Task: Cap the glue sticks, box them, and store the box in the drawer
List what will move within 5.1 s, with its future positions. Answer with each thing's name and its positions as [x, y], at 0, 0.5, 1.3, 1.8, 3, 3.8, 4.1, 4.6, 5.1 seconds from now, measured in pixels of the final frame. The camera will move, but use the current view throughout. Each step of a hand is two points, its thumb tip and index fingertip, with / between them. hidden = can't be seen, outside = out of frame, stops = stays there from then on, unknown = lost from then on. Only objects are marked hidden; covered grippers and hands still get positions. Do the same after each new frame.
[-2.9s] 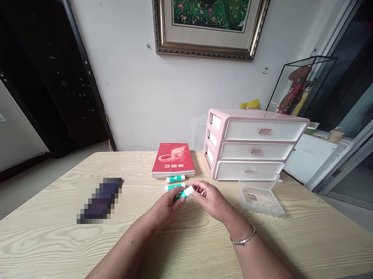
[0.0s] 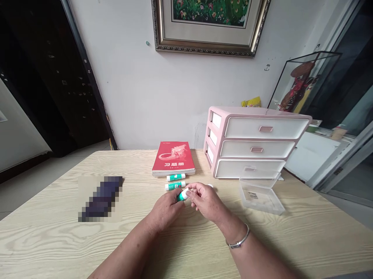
green and white glue stick: [181, 197] [175, 199] [173, 196] [226, 184] [240, 214] [242, 211] stops
green and white glue stick: [175, 185] [175, 185] [175, 185] [175, 185] [175, 185] [175, 185] [177, 190] [177, 194] [176, 189]
white glue stick cap: [186, 193] [180, 191] [174, 186] [224, 179] [230, 212] stops
white glue stick cap: hidden hidden hidden [206, 193] [206, 193] hidden hidden [194, 194] [191, 183]
left hand: [183, 202]/[187, 201] [183, 185]/[176, 205] [174, 183]/[175, 202] [186, 193]/[190, 188] [187, 199]/[184, 207] [176, 192]/[181, 181] [175, 192]/[179, 187] [177, 197]/[178, 188] [177, 192]/[178, 187]
right hand: [185, 191]/[184, 190] [199, 178]/[193, 183] [185, 194]/[182, 187] [224, 188]/[220, 178] [240, 219]/[240, 218] [202, 201]/[198, 196] [203, 198]/[200, 194] [198, 197]/[191, 189] [194, 185]/[191, 176]

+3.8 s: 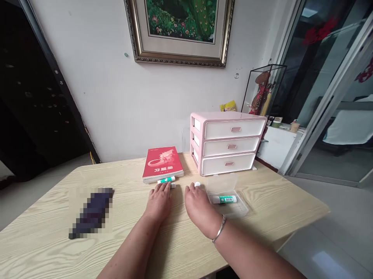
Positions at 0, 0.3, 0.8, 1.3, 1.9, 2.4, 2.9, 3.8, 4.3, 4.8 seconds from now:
green and white glue stick: [167, 187] [168, 190] [168, 194] [167, 188] [171, 190] [169, 192] [168, 194] [169, 198] [169, 198] [160, 198]
white glue stick cap: hidden hidden [184, 192] [180, 183] [179, 186] [177, 188] [176, 192] [177, 195] [178, 194] [163, 188]
left hand: [168, 194]/[171, 183] [167, 194]/[170, 189] [169, 198]/[169, 190] [169, 193]/[169, 189] [174, 194]/[174, 195] [174, 196]/[172, 203] [172, 199]/[170, 205] [175, 200]/[175, 203] [175, 200]/[176, 198] [164, 185]/[161, 203]
right hand: [191, 197]/[188, 193] [192, 194]/[189, 192] [187, 195]/[181, 188] [183, 184]/[180, 177] [183, 188]/[178, 179] [182, 188]/[175, 181] [178, 192]/[173, 185] [176, 192]/[175, 193] [177, 188]/[176, 193] [178, 188]/[174, 194]

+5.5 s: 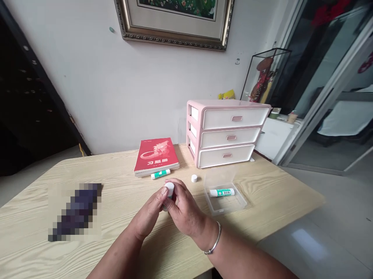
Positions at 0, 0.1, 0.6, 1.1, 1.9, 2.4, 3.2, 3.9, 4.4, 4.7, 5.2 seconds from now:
green and white glue stick: [168, 195] [174, 195] [227, 200] stops
green and white glue stick: [160, 174] [160, 174] [160, 174] [160, 174] [160, 175] [152, 185] [153, 190] stops
white glue stick cap: [169, 188] [174, 189] [220, 199] stops
white glue stick cap: [194, 178] [194, 178] [194, 178] [194, 178] [194, 178] [194, 178] [183, 182] [172, 185] [169, 178] stops
left hand: [167, 188]/[176, 196] [169, 190]/[179, 192] [169, 187]/[175, 191] [167, 186]/[170, 195] [151, 191]/[152, 176] [153, 190]/[153, 177] [152, 193]/[156, 188] [154, 192]/[155, 189] [160, 181]/[161, 186] [160, 182]/[159, 186] [162, 186]/[162, 191]
right hand: [165, 199]/[164, 186] [171, 198]/[167, 186] [226, 202]/[222, 203] [227, 203]/[221, 200] [171, 182]/[169, 172] [173, 180]/[169, 174] [188, 180]/[186, 172] [173, 184]/[172, 177] [171, 171]/[169, 174] [168, 174]/[169, 172] [171, 173]/[167, 169]

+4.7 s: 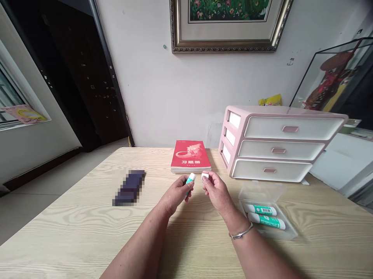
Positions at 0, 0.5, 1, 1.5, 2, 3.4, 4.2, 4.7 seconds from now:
green and white glue stick: [189, 184] [191, 185] [190, 189] [189, 189] [190, 189] [179, 186] [207, 189] [272, 221]
white glue stick cap: [205, 177] [206, 177] [202, 181] [198, 183] [198, 187] [181, 178] [204, 184] [256, 218]
left hand: [195, 181]/[193, 185] [198, 185]/[196, 190] [194, 190]/[194, 193] [194, 190]/[192, 195] [196, 192]/[193, 198] [181, 174]/[181, 188] [191, 180]/[199, 180] [201, 189]/[203, 192]
right hand: [203, 176]/[203, 173] [207, 175]/[202, 171] [205, 180]/[198, 173] [201, 184]/[195, 175] [197, 187]/[194, 187] [198, 182]/[192, 185] [203, 192]/[200, 179] [269, 226]/[259, 218]

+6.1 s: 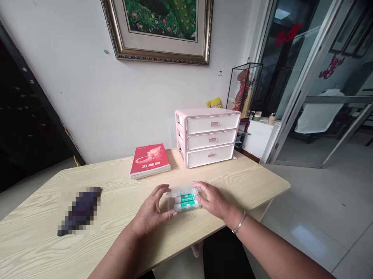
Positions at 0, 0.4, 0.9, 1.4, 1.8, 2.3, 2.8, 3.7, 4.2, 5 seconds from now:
clear plastic hinged box: [184, 200] [186, 199] [186, 199] [185, 196] [186, 198] [188, 197] [187, 196] [199, 161] [216, 152] hidden
white drawer with pink handle: [211, 155] [211, 155] [211, 155] [211, 155] [211, 155] [211, 155] [211, 156] [221, 167] stops
left hand: [176, 211]/[173, 191] [175, 210]/[179, 201] [176, 211]/[181, 200] [176, 210]/[181, 198] [178, 208]/[180, 196] [178, 209]/[187, 187] [179, 208]/[185, 187] [199, 171]/[191, 155] [217, 155]/[209, 148] [208, 165]/[210, 160]
right hand: [197, 195]/[192, 186] [200, 206]/[192, 196] [197, 207]/[193, 197] [195, 206]/[191, 196] [203, 189]/[200, 186] [212, 154]/[210, 159] [210, 150]/[210, 155] [221, 164]/[220, 167] stops

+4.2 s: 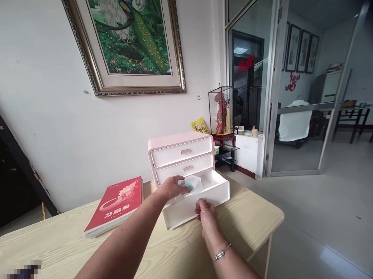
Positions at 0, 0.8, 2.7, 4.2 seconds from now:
white drawer with pink handle: [199, 205] [199, 204] [187, 187] [187, 187]
left hand: [190, 190]/[184, 179] [186, 201]/[190, 192] [91, 242]/[98, 226] [10, 244]/[12, 189]
right hand: [199, 201]/[200, 203] [200, 200]/[200, 203] [157, 208]/[159, 200] [91, 196]/[105, 163]

